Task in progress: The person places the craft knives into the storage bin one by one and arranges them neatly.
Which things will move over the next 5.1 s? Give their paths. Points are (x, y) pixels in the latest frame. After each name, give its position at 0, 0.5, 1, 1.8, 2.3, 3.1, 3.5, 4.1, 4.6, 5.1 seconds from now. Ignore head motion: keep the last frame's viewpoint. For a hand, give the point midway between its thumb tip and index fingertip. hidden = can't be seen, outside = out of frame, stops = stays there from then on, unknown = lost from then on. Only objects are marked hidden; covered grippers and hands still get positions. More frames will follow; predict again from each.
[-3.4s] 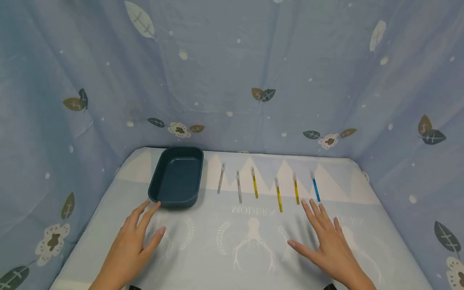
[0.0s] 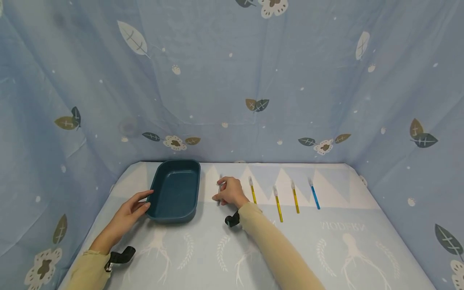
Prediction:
silver craft knife: (220, 190) (220, 190) (221, 191) (219, 190) (217, 186) (197, 176) (185, 175) (173, 177) (168, 181) (167, 182)
right hand: (213, 191) (214, 192) (216, 191) (215, 191) (212, 186) (192, 175) (181, 174) (169, 175) (163, 180) (161, 182)

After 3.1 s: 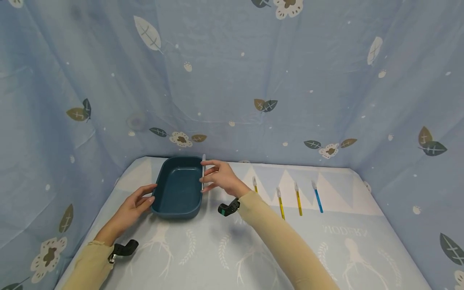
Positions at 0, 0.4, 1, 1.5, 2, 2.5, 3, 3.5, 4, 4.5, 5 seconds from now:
silver craft knife: (203, 173) (192, 172) (179, 173) (174, 177) (172, 178) (171, 182) stops
right hand: (198, 173) (187, 170) (175, 171) (169, 176) (167, 178) (166, 181) (165, 181) (165, 181) (164, 173) (163, 165) (166, 163)

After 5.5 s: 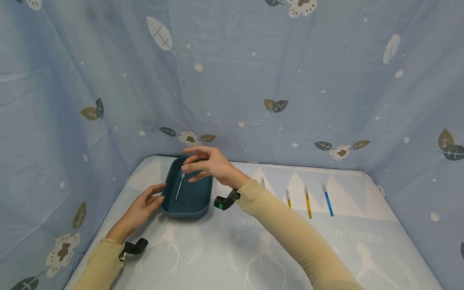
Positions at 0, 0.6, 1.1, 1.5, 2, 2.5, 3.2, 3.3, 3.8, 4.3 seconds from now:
right hand: (182, 159) (213, 156) (235, 158) (245, 166) (248, 177) (247, 187) (245, 192) (245, 193) (243, 198) (244, 198)

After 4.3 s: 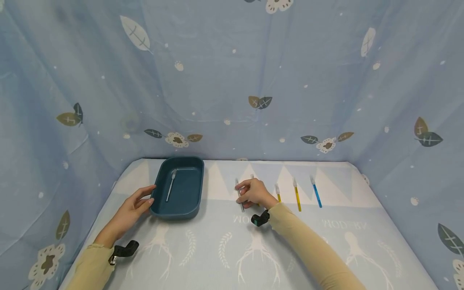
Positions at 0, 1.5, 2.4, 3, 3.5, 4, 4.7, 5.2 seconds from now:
silver craft knife: (240, 195) (242, 195) (230, 191) (218, 183) (207, 174) (195, 172) (179, 172) (174, 175)
right hand: (234, 196) (236, 194) (225, 189) (214, 180) (202, 172) (191, 169) (174, 171) (169, 174)

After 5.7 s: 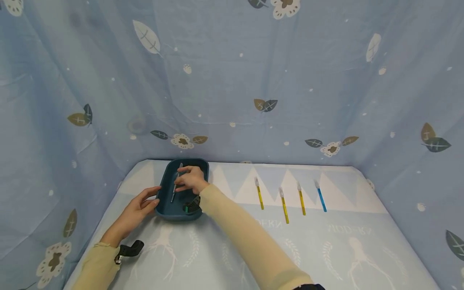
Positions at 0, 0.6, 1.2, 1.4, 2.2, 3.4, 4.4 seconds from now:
silver craft knife: (178, 179) (174, 183) (174, 185) (177, 188) (185, 187) stops
right hand: (173, 176) (169, 180) (169, 182) (170, 183) (169, 176) (182, 179) (215, 183)

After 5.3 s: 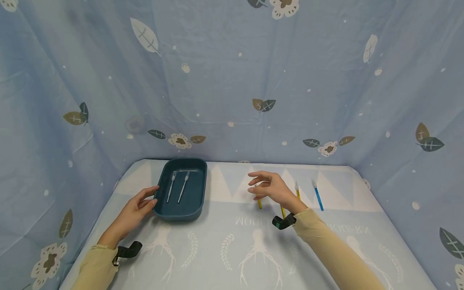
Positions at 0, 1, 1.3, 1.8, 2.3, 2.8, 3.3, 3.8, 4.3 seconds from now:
right hand: (246, 183) (255, 190) (254, 191) (252, 194) (253, 194) (253, 194) (253, 194) (254, 193) (256, 191)

